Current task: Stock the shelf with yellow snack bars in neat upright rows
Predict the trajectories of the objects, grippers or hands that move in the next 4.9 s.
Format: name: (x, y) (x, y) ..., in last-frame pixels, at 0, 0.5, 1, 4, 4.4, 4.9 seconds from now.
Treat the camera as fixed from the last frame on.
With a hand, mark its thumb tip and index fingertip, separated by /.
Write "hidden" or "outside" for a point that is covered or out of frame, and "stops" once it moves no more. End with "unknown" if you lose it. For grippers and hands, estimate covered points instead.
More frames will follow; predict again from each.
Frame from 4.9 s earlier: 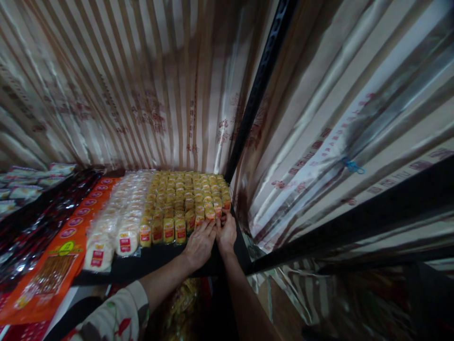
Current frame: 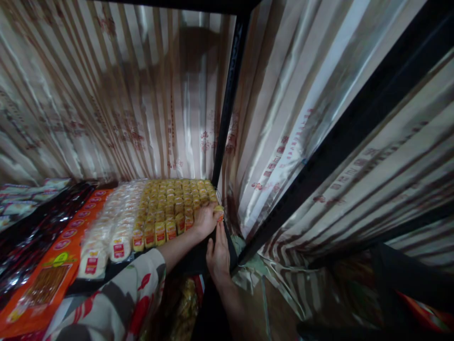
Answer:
yellow snack bar with red label: hidden hidden hidden hidden (148, 302) (164, 294)
left hand: (219, 212)/(219, 206) (221, 209)/(221, 209) (217, 217)/(219, 213) (144, 311)/(150, 309) (146, 313)/(148, 311) (162, 308)/(163, 297)
right hand: (212, 240)/(217, 224) (215, 232)/(219, 215) (213, 227)/(214, 215) (144, 298)/(147, 294) (152, 311)/(151, 295) (169, 309)/(170, 287)

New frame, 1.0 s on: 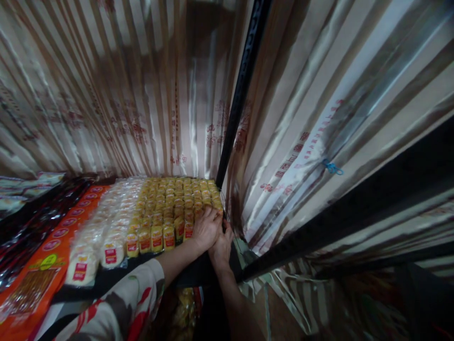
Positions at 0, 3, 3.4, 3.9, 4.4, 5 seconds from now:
yellow snack bar with red label: hidden hidden (141, 311) (157, 310) (206, 251) (212, 223)
left hand: (220, 223)/(222, 218) (138, 318)/(144, 315) (138, 323)/(141, 320) (153, 330)/(156, 313) (199, 261)/(199, 246) (212, 240)/(209, 228)
right hand: (215, 233)/(216, 219) (138, 305)/(141, 300) (145, 322)/(144, 302) (161, 329)/(164, 301) (208, 262)/(211, 244) (214, 231)/(217, 221)

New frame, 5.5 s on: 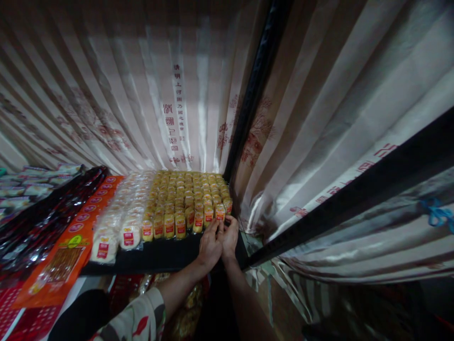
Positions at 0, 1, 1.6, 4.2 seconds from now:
left hand: (220, 230)/(220, 221) (223, 226)/(224, 218) (230, 224)/(232, 213) (163, 300)/(168, 298)
right hand: (223, 223)/(225, 218) (227, 223)/(226, 210) (224, 223)/(223, 210) (173, 286)/(172, 279)

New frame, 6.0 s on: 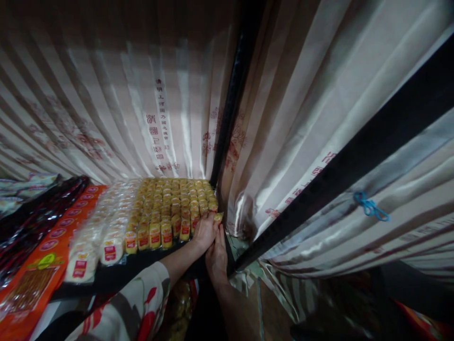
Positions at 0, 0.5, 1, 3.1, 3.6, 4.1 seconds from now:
left hand: (218, 221)/(218, 216) (215, 220)/(218, 208) (207, 237)/(211, 227) unknown
right hand: (212, 242)/(217, 226) (209, 238)/(214, 222) (214, 236)/(213, 221) (154, 316)/(153, 302) (155, 323)/(148, 323) (159, 317)/(151, 319)

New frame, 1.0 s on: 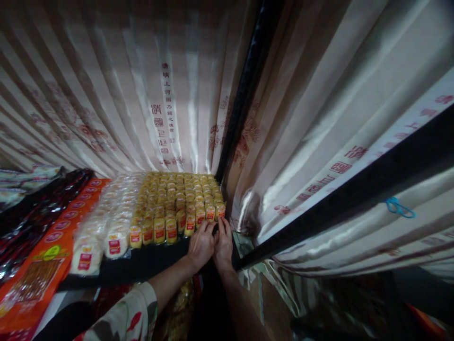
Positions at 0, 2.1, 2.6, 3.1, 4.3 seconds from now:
yellow snack bar with red label: hidden hidden hidden (158, 304) (195, 257)
right hand: (219, 232)/(218, 217) (158, 307)/(156, 294) (159, 314)/(152, 314) (163, 309)/(155, 311) (199, 278)/(203, 260)

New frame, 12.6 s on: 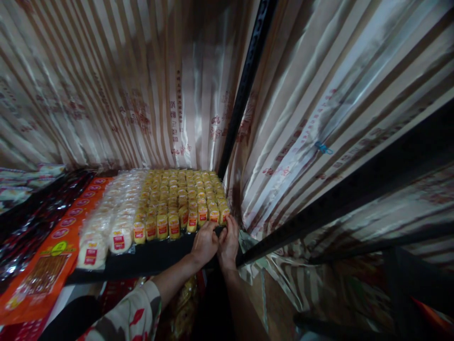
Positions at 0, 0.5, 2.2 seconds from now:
yellow snack bar with red label: (225, 216) (225, 215) (237, 221)

